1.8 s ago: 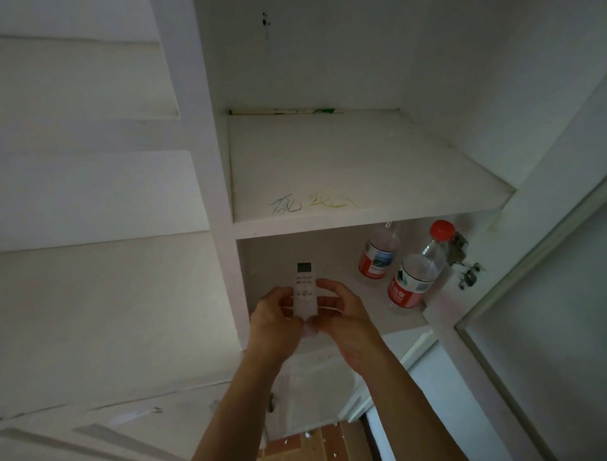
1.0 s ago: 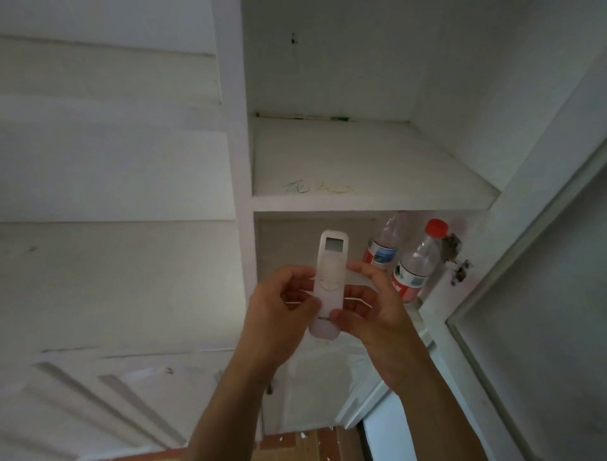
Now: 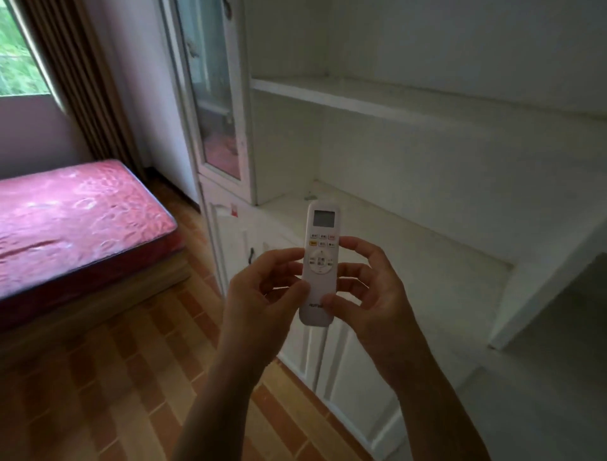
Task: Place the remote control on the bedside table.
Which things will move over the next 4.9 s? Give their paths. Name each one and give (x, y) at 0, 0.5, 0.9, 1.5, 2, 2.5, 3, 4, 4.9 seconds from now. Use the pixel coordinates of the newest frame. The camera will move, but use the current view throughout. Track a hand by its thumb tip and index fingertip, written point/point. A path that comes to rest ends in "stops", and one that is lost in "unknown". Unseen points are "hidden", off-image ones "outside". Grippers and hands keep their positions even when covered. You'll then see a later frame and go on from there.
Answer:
white remote control: (321, 263) (77, 250) outside outside outside outside outside hidden outside
left hand: (306, 281)/(309, 253) (74, 274)/(64, 247) outside outside outside outside outside unknown
right hand: (322, 298)/(339, 245) (92, 280)/(94, 228) outside outside outside outside outside unknown

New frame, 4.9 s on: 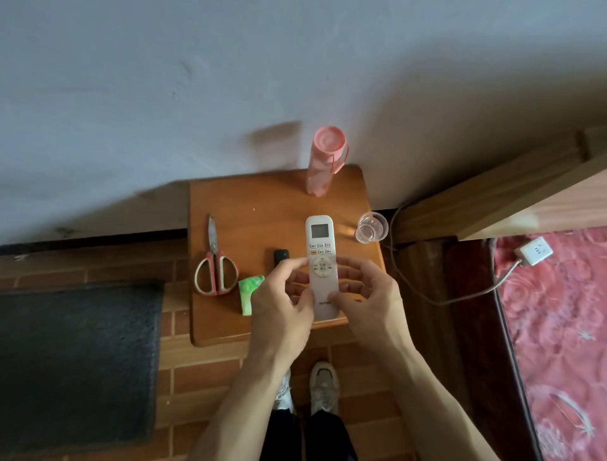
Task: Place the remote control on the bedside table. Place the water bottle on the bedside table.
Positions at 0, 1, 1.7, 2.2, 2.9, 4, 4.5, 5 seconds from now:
white remote control: (322, 267) (313, 278) (315, 280) (315, 280) (315, 280) hidden hidden hidden
left hand: (311, 292)/(312, 259) (310, 286)/(311, 272) (309, 261)/(300, 245) outside/(337, 0) unknown
right hand: (331, 297)/(333, 262) (323, 297)/(319, 275) (333, 259)/(330, 254) (471, 37)/(396, 59) unknown

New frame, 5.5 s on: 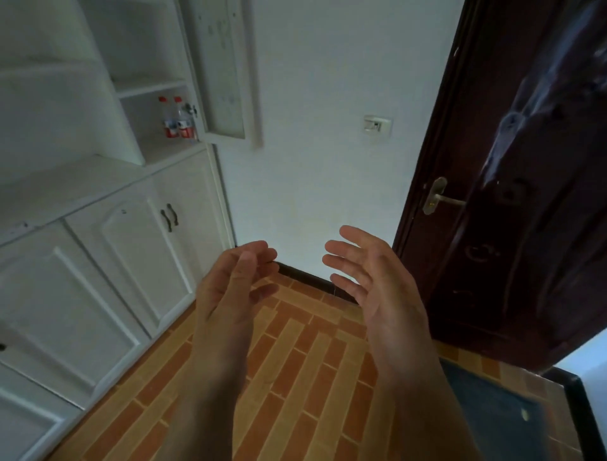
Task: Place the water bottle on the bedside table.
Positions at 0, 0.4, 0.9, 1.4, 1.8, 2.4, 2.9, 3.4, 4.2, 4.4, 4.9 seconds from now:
left hand: (243, 253)/(271, 247) (226, 197)/(247, 195) (191, 133)/(208, 133) (198, 118)/(208, 118) (192, 107)/(201, 106) (164, 98)/(170, 97) (165, 107)/(170, 106) (174, 108)/(177, 107) (181, 119)/(177, 115) stops
right hand: (371, 249)/(337, 231) (310, 177)/(293, 173) (259, 129)/(248, 125) (248, 111)/(238, 110) (235, 99)/(224, 99) (192, 87)/(184, 87) (192, 96)/(186, 97) (192, 106)/(191, 102) (183, 119)/(186, 112) stops

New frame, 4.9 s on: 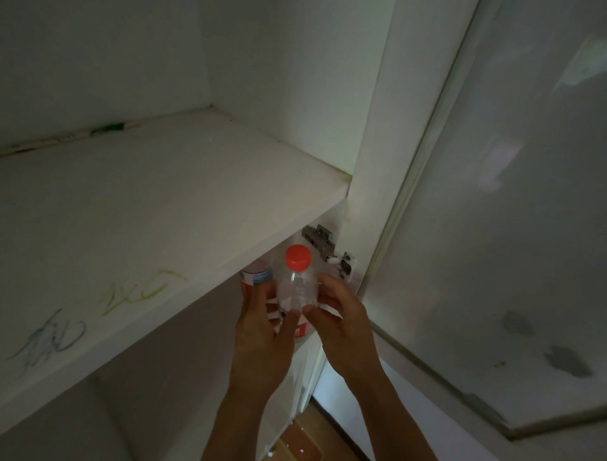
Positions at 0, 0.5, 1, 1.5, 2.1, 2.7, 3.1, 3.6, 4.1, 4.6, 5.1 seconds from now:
clear water bottle with red cap and red label: (297, 293) (307, 330) outside hidden hidden hidden hidden hidden hidden hidden hidden
left hand: (297, 304)/(281, 278) (311, 347)/(291, 319) outside unknown
right hand: (306, 304)/(310, 279) (318, 342)/(323, 308) outside unknown

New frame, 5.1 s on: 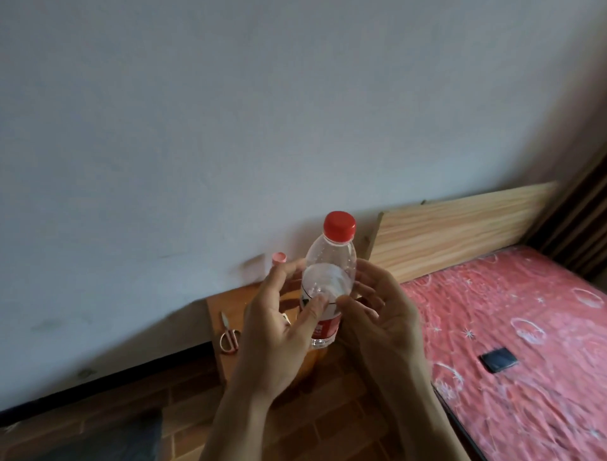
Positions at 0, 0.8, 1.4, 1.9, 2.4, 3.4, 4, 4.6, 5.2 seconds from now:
clear water bottle with red cap and red label: (328, 281) (297, 203) (271, 238) (259, 263) (258, 268) (259, 270) (259, 270) (259, 270) hidden
left hand: (328, 294)/(313, 259) (298, 212)/(289, 200) (274, 248)/(266, 235) (260, 270)/(254, 262) (259, 274)/(253, 266) (240, 197)/(241, 199) (235, 128)/(238, 130) (229, 143)/(229, 140) (77, 370)/(34, 363)
right hand: (338, 298)/(348, 263) (298, 214)/(303, 201) (273, 246)/(276, 235) (261, 268)/(264, 260) (259, 272)/(262, 266) (272, 195)/(273, 192) (291, 127)/(279, 128) (278, 121)/(256, 121) (138, 228)/(75, 248)

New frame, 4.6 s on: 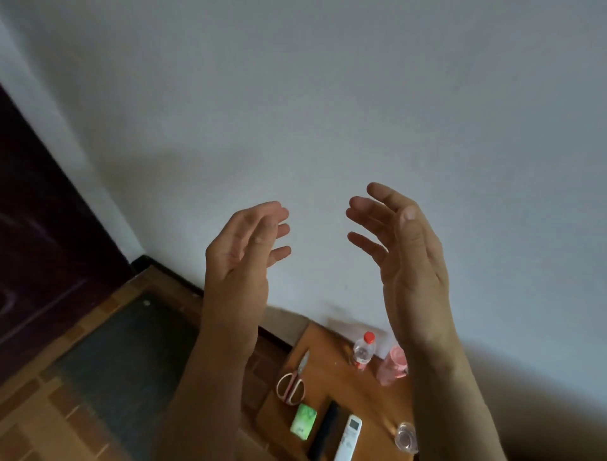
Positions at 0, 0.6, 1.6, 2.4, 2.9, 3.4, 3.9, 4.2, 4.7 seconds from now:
left hand: (270, 219)/(287, 210) outside unknown
right hand: (405, 210)/(369, 190) outside unknown

